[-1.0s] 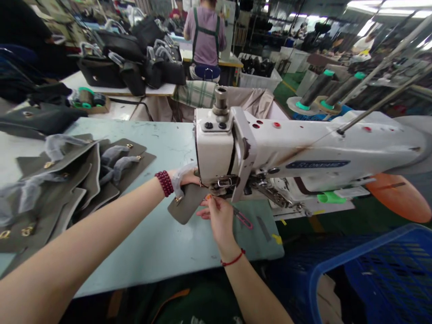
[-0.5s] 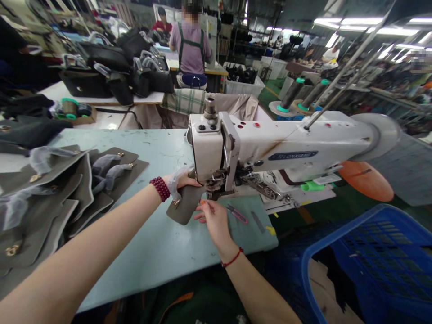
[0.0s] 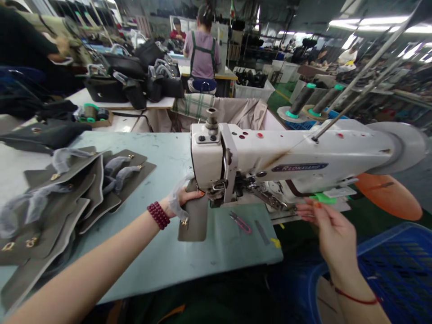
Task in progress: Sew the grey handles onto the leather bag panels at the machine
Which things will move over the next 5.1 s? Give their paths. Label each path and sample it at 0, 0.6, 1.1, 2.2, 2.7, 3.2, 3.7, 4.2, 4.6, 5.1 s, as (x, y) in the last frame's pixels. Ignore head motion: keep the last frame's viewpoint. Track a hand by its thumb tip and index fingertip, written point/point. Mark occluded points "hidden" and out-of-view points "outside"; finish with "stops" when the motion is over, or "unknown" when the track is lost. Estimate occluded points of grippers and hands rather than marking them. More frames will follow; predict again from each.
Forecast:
grey leather bag panel with wrapped handle: (193, 211) (200, 215) (200, 213) (202, 209) (202, 209) (200, 203) (200, 207) (196, 208) (195, 208) (195, 203)
right hand: (311, 205)/(302, 200) (215, 210)/(211, 219) (209, 206)/(205, 216) (220, 202)/(225, 216) (221, 203)/(226, 213) (218, 202)/(216, 211) (212, 204)/(208, 212) (213, 216)/(210, 225) (211, 217)/(211, 228) (213, 217)/(209, 229)

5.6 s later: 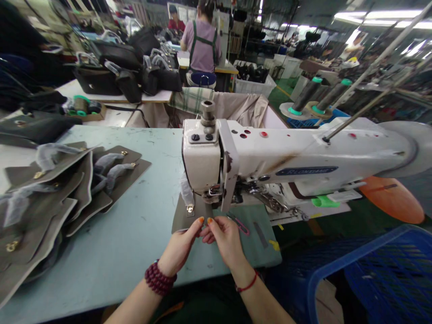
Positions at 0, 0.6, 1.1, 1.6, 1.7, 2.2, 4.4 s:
grey leather bag panel with wrapped handle: (190, 203) (187, 195) (183, 192) (177, 208) (176, 206) (171, 209) (184, 194)
left hand: (201, 219)/(208, 225) (202, 204)/(206, 206) (200, 199)/(202, 208) (209, 214)/(211, 212) (193, 229)/(195, 219) (189, 217)/(200, 194) unknown
right hand: (210, 217)/(205, 230) (207, 201)/(202, 211) (205, 207)/(199, 217) (215, 208)/(213, 221) (215, 206)/(210, 217) (203, 204)/(203, 218) (206, 201)/(199, 208)

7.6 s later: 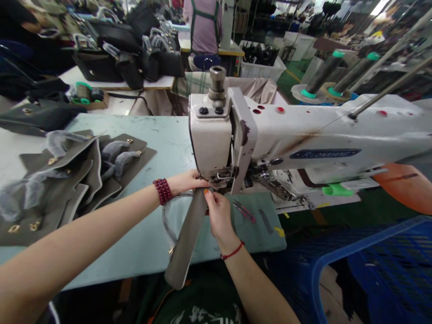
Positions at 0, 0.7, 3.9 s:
grey leather bag panel with wrapped handle: (188, 234) (213, 231) (182, 236)
left hand: (208, 184)/(206, 175) (206, 186)/(207, 180) (187, 218)/(168, 192)
right hand: (206, 192)/(202, 202) (213, 198)/(217, 212) unknown

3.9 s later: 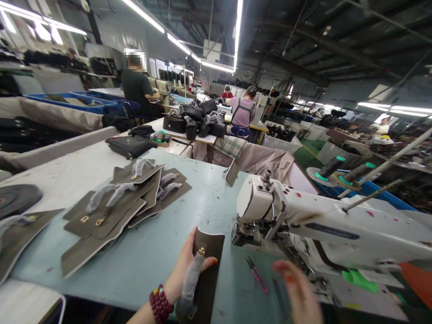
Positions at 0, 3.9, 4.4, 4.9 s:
grey leather bag panel with wrapped handle: (201, 274) (229, 225) (229, 225) hidden
grey leather bag panel with wrapped handle: (116, 200) (201, 301) (197, 252) (218, 219)

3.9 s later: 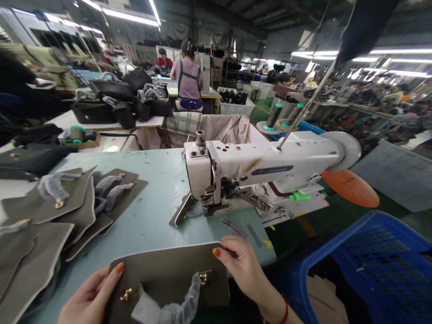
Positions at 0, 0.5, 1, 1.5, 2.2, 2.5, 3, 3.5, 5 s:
grey leather bag panel with wrapped handle: (169, 286) (166, 241) (182, 201) (185, 197) (186, 198) (184, 198) (179, 196) (172, 203) (179, 231)
right hand: (216, 247)/(231, 265) (191, 238)/(189, 249) (201, 215)/(198, 228) (203, 209)/(198, 218) (201, 211)/(196, 220) (201, 208)/(197, 218) (200, 206)/(193, 217) (200, 207)/(193, 219) (248, 233)/(240, 232)

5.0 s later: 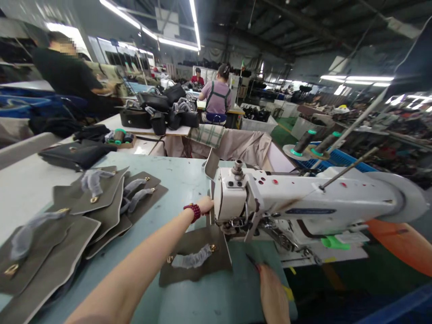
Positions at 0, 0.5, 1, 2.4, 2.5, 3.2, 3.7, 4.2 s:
grey leather bag panel with wrapped handle: hidden (158, 203) (193, 165) hidden hidden hidden hidden hidden
grey leather bag panel with wrapped handle: (194, 256) (194, 256) (194, 256) (179, 252) (177, 255) (175, 250) (181, 244) (182, 246)
pink thread snips: (255, 265) (212, 235) (259, 277) (251, 264) stops
right hand: (264, 274)/(255, 269) (212, 238)/(215, 239) (258, 275)/(251, 282) (217, 247)/(211, 242) (217, 247)/(211, 242) (218, 244)/(211, 239) (219, 251)/(211, 248) (223, 263)/(214, 261)

